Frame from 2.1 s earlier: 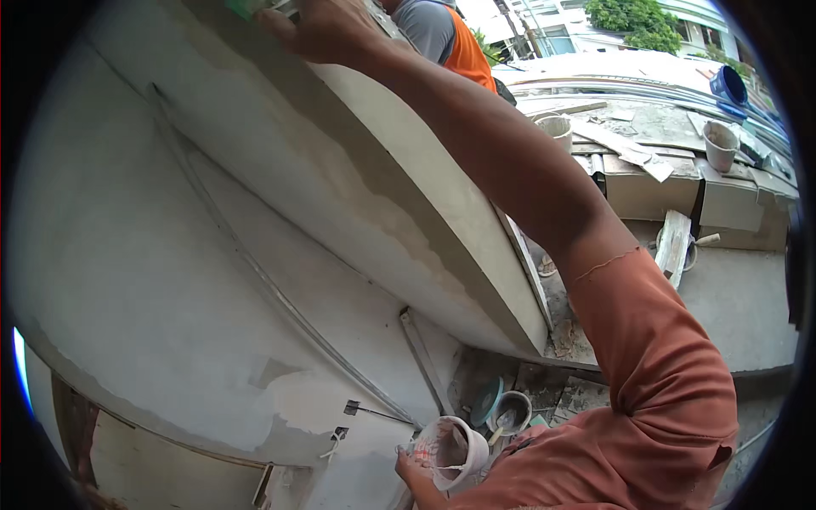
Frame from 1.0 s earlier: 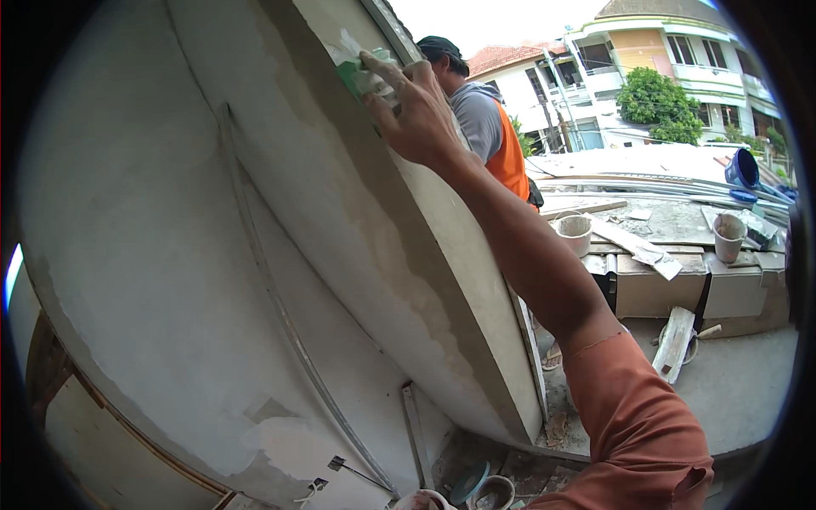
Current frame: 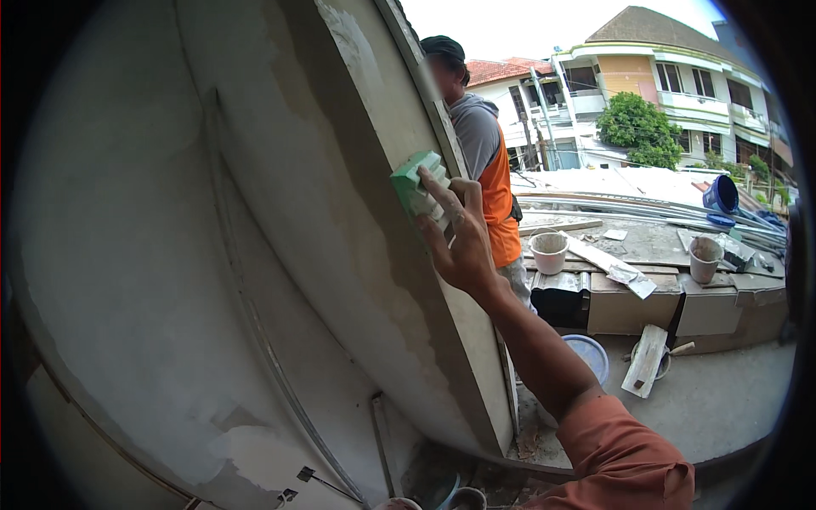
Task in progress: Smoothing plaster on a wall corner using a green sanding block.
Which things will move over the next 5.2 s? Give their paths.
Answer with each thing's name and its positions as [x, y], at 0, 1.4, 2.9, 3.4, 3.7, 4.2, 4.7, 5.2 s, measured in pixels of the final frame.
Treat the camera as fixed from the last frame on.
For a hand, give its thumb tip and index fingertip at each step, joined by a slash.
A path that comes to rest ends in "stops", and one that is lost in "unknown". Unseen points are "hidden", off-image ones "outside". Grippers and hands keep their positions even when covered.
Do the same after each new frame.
green sanding block: [422, 189] [376, 6] [437, 162] [515, 360] [458, 426] [449, 448] [441, 467] [487, 122]
small plaster-stained pink bucket: [396, 505] [397, 501] outside [404, 509] [412, 485] [458, 474] [449, 500] outside
left hand: outside [364, 507]/[371, 505] [355, 502]/[367, 505] [365, 485]/[376, 490] [369, 467]/[382, 479] [416, 458]/[427, 477] [393, 472]/[406, 485] outside
right hand: [424, 223]/[424, 175] outside [435, 174]/[443, 124] [513, 375]/[517, 348] [468, 443]/[456, 413] [443, 484]/[443, 477] [447, 477]/[443, 458] [499, 122]/[499, 88]

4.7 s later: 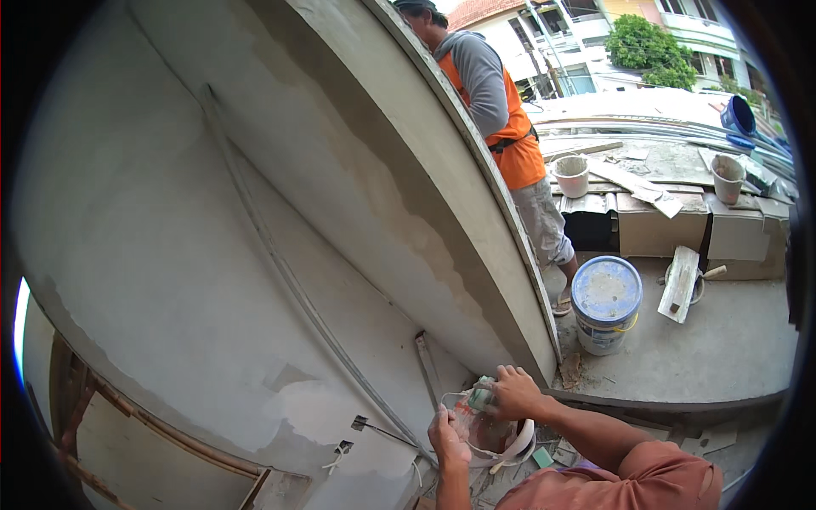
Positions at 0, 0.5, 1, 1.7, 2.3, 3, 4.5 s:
green sanding block: [482, 395] [457, 49] [336, 14] [407, 85] [492, 204] [420, 124] [475, 209]
small plaster-stained pink bucket: [491, 428] [434, 461] [439, 493] [462, 495] [456, 490] [456, 493] [462, 497]
left hand: [436, 404]/[450, 417] [396, 458]/[407, 459] [404, 502]/[413, 501] [411, 507]/[423, 509] [421, 504]/[426, 504] [414, 503]/[423, 496] [406, 502]/[416, 506]
right hand: [488, 406]/[483, 387] [465, 47]/[462, 17] [338, 16]/outside [406, 101]/[406, 58] [498, 212]/[485, 176] [429, 129]/[417, 95] [483, 235]/[469, 197]

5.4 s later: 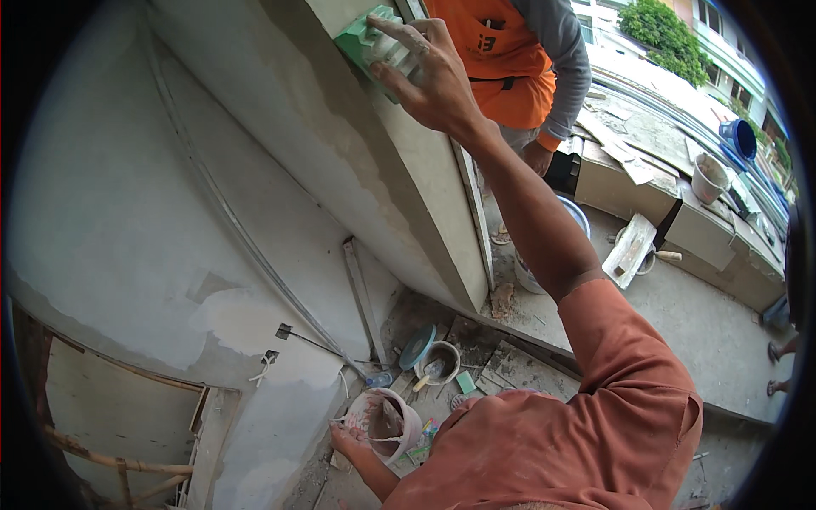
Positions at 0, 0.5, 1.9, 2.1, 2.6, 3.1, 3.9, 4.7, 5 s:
green sanding block: [375, 48] [416, 142] [467, 216] [436, 166] [424, 176] [424, 171] [411, 139] [455, 202] [434, 176]
small plaster-stained pink bucket: [381, 426] [380, 420] [375, 419] [377, 414] [382, 413] [378, 408] [383, 403] [374, 411] [377, 409]
left hand: [327, 421]/[337, 426] [323, 418]/[335, 426] [317, 418]/[328, 427] [320, 408]/[331, 419] [323, 408]/[333, 418] [322, 399]/[332, 410] [325, 406]/[334, 417] [315, 407]/[327, 415] [319, 403]/[331, 410]
right hand: [384, 81]/[382, 33] [423, 182]/[421, 140] [461, 225]/[467, 196] [433, 194]/[441, 156] [425, 209]/[428, 174] [424, 208]/[426, 173] [404, 162]/[412, 122] [449, 222]/[453, 191] [432, 200]/[435, 166]

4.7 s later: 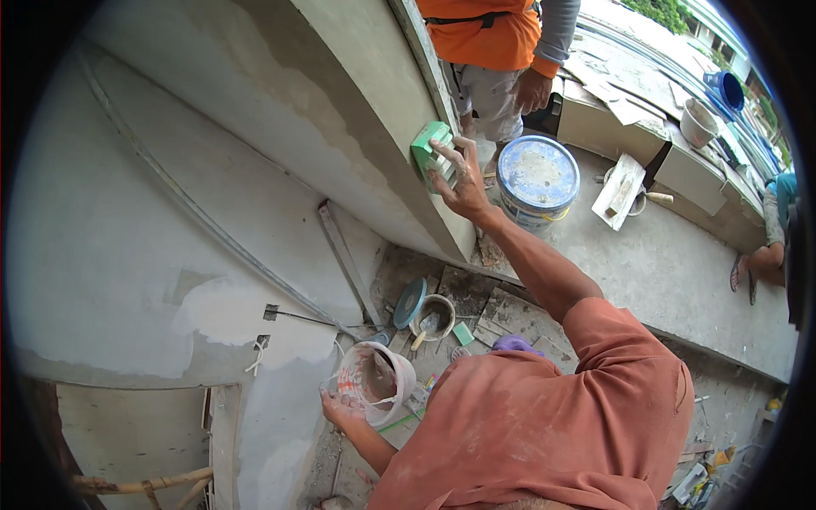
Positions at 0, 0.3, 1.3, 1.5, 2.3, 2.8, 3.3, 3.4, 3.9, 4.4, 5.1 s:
green sanding block: [433, 152] [407, 125] [396, 80] [362, 55] [416, 125] [414, 143] [395, 118] [408, 131] [425, 159] [435, 158] [446, 163]
right hand: [429, 174]/[430, 140] [408, 152]/[407, 114] [406, 109]/[394, 62] [378, 88]/[357, 39] [425, 155]/[412, 115] [423, 178]/[414, 141] [409, 158]/[402, 116] [416, 164]/[408, 127] [426, 188]/[419, 156] [431, 186]/[429, 156] [441, 178]/[441, 149]

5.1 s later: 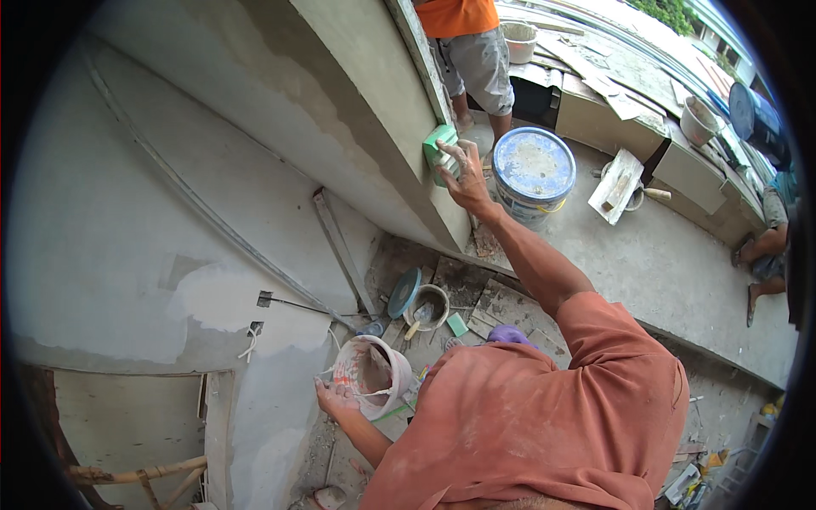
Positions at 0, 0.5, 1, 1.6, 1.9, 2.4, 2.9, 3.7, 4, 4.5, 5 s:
green sanding block: [441, 152] [430, 150] [430, 156] [443, 166] [433, 158] [435, 157] [440, 168] [365, 45] [448, 165] [433, 137] outside
left hand: [311, 379]/[323, 388] [311, 385]/[323, 393] [304, 386]/[316, 393] [301, 383]/[312, 391] [302, 377]/[314, 387] [307, 377]/[319, 385] [304, 378]/[316, 387] [313, 369]/[325, 376] [310, 371]/[322, 379] [311, 371]/[323, 379] [318, 367]/[332, 373]
right hand: [436, 166]/[437, 137] [426, 172]/[426, 145] [427, 175]/[425, 148] [439, 186]/[436, 160] [428, 179]/[424, 152] [433, 178]/[430, 152] [438, 185]/[433, 160] [373, 85]/[369, 40] [441, 174]/[442, 146] [427, 154]/[431, 124] outside

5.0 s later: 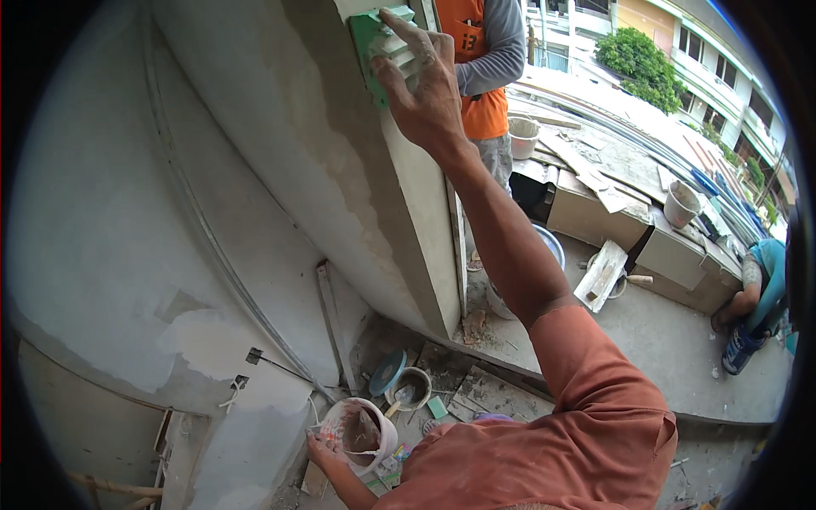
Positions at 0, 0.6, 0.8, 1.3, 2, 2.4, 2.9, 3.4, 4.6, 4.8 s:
green sanding block: [385, 54] [397, 75] [420, 171] [411, 157] [451, 246] [430, 192] [395, 343] hidden [452, 278] [420, 223]
small plaster-stained pink bucket: [356, 436] [345, 437] [349, 438] [354, 441] [351, 439] [352, 440] [362, 414] [412, 393] [354, 463] [360, 465]
left hand: [301, 430]/[315, 438] [294, 433]/[307, 437] [294, 443]/[306, 453] [298, 435]/[310, 444] [291, 436]/[303, 443] [292, 434]/[304, 443] [320, 402]/[332, 415] [359, 384]/[369, 405] [294, 448]/[305, 457] [295, 465]/[306, 472]
right hand: [386, 80]/[396, 32] [395, 102]/[403, 53] [417, 195]/[420, 159] [415, 193]/[419, 154] [443, 254]/[448, 228] [428, 218]/[434, 187] [405, 363]/[395, 339] [393, 407]/[395, 396] [446, 301]/[465, 268] [417, 257]/[430, 222]

